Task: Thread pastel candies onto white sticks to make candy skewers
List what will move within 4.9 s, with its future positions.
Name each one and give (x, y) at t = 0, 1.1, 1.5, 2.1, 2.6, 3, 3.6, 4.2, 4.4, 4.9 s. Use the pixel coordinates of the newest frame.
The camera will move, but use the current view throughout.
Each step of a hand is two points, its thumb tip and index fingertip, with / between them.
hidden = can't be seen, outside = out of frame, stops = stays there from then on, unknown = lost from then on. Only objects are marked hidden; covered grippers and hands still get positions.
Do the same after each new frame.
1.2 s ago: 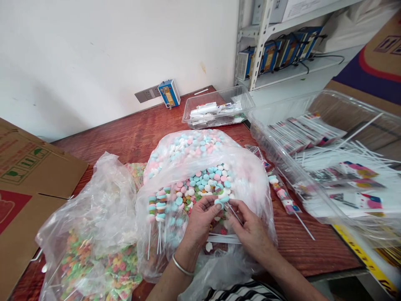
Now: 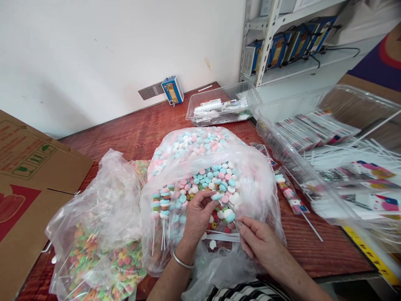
white stick with candies: (229, 215) (230, 210) (230, 209) (222, 216) (223, 217) (225, 218) (237, 212) (234, 214) (231, 214) (228, 216)
left hand: (219, 200)/(216, 194) (193, 204)/(200, 194) (196, 200)/(200, 197) (205, 199)/(202, 201) (210, 206)/(210, 206) (215, 208)/(214, 208) (217, 200)/(220, 200) (220, 202)/(219, 200) (219, 199)/(217, 200) (220, 198)/(227, 205)
right hand: (234, 224)/(234, 234) (235, 217)/(235, 226) (236, 218)/(233, 224) (230, 225)/(230, 235) (234, 226)/(232, 237) (234, 227)/(227, 231) (245, 222)/(244, 232) (243, 224)/(242, 236) (242, 226)/(238, 236) (238, 227)/(228, 226)

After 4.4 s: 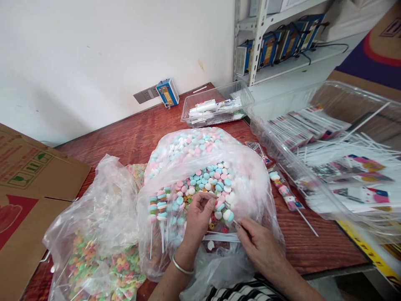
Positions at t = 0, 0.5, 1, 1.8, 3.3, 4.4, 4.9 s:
white stick with candies: (227, 214) (224, 216) (239, 205) (249, 202) (228, 211) (226, 207) (208, 212)
blue and white marshmallow: hidden hidden hidden hidden (207, 187) (211, 193) (193, 191)
left hand: (214, 199)/(213, 200) (215, 198)/(222, 205) (217, 189)/(222, 185) (229, 186)/(228, 186) (210, 190)/(207, 185) (211, 198)/(212, 191) (191, 188)/(201, 191)
right hand: (238, 225)/(235, 235) (234, 226)/(225, 226) (244, 215)/(239, 221) (255, 213)/(249, 218) (238, 224)/(234, 233) (229, 216)/(228, 227) (214, 222)/(211, 228)

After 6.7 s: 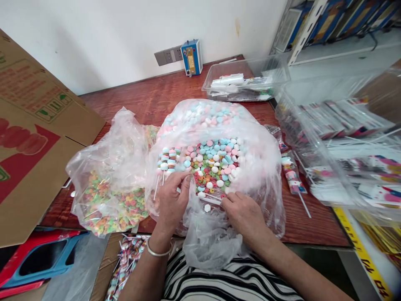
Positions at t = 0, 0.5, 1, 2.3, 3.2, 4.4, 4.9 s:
white stick with candies: (214, 198) (213, 197) (234, 182) (245, 190) (237, 184) (232, 192) (229, 187)
blue and pink marshmallow: hidden hidden hidden (228, 171) (220, 169) (228, 182) (229, 186)
left hand: (189, 179)/(193, 175) (209, 191)/(209, 186) (200, 177)/(200, 170) (229, 173)/(229, 169) (225, 171)/(219, 165) (230, 186)/(231, 182) (195, 172)/(201, 170)
right hand: (227, 204)/(224, 207) (229, 209)/(226, 209) (235, 189)/(230, 192) (242, 195)/(238, 201) (237, 194)/(227, 193) (233, 197)/(225, 205) (234, 196)/(229, 203)

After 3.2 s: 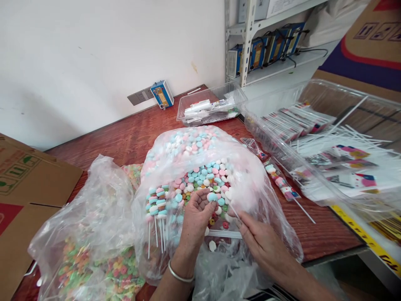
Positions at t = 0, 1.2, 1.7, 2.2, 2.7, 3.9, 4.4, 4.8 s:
white stick with candies: (233, 210) (231, 220) (227, 213) (218, 223) stops
blue and pink marshmallow: (212, 197) (224, 209) (227, 211) (217, 223) stops
left hand: (217, 200)/(210, 192) (228, 214)/(227, 208) (188, 207)/(194, 202) (196, 206)/(199, 207) (199, 213)/(201, 209) (199, 213)/(197, 219) (198, 208)/(200, 212) (207, 211)/(204, 212)
right hand: (236, 222)/(227, 223) (234, 227)/(229, 238) (235, 223)/(233, 232) (227, 234)/(228, 247) (227, 228)/(225, 239) (230, 231)/(231, 244) (231, 229)/(231, 242) (230, 232)/(230, 245)

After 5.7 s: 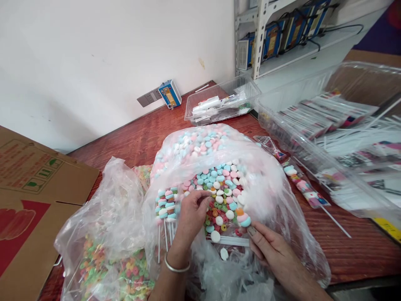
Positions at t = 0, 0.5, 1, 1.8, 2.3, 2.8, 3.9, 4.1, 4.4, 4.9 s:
white stick with candies: (242, 218) (251, 216) (249, 217) (241, 216) (240, 219) (241, 218) (237, 221) (233, 222) (239, 229) (238, 226)
blue and pink marshmallow: (244, 221) (252, 218) (250, 219) (243, 217) (241, 220) (242, 219) (238, 222) (234, 222) (242, 230) (240, 226)
blue and white marshmallow: hidden hidden hidden (223, 190) (221, 192) (224, 194) (229, 212) (223, 211) (232, 219) (231, 215)
left hand: (212, 199)/(215, 196) (216, 187)/(218, 184) (219, 178)/(222, 175) (225, 193)/(223, 186) (226, 197)/(221, 190) (228, 198)/(223, 192) (222, 216)/(224, 213) (214, 207)/(220, 205) (227, 211)/(236, 217) (218, 212)/(221, 202)
right hand: (246, 228)/(238, 236) (256, 225)/(244, 227) (254, 227)/(246, 234) (249, 226)/(248, 241) (246, 230)/(249, 244) (244, 226)/(244, 240) (242, 224)/(238, 233) (245, 234)/(241, 242) (252, 244)/(249, 254) (244, 235)/(237, 238)

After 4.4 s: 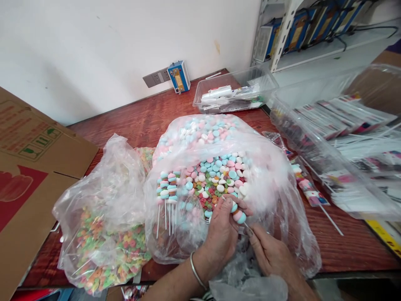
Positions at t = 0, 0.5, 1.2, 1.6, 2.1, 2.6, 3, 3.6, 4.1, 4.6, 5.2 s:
left hand: (231, 197)/(239, 204) (221, 198)/(224, 189) (210, 192)/(212, 193) (214, 192)/(216, 195) (224, 205)/(226, 206) (212, 187)/(212, 187) (212, 189)/(214, 190) (219, 188)/(219, 188) (228, 200)/(228, 199) (226, 193)/(234, 196) (224, 188)/(231, 187)
right hand: (248, 231)/(244, 240) (243, 222)/(235, 224) (245, 224)/(241, 235) (247, 224)/(242, 235) (244, 226)/(241, 237) (247, 223)/(241, 232) (247, 223)/(242, 233) (248, 222)/(242, 232) (250, 224)/(239, 228) (245, 227)/(242, 237) (244, 217)/(233, 210)

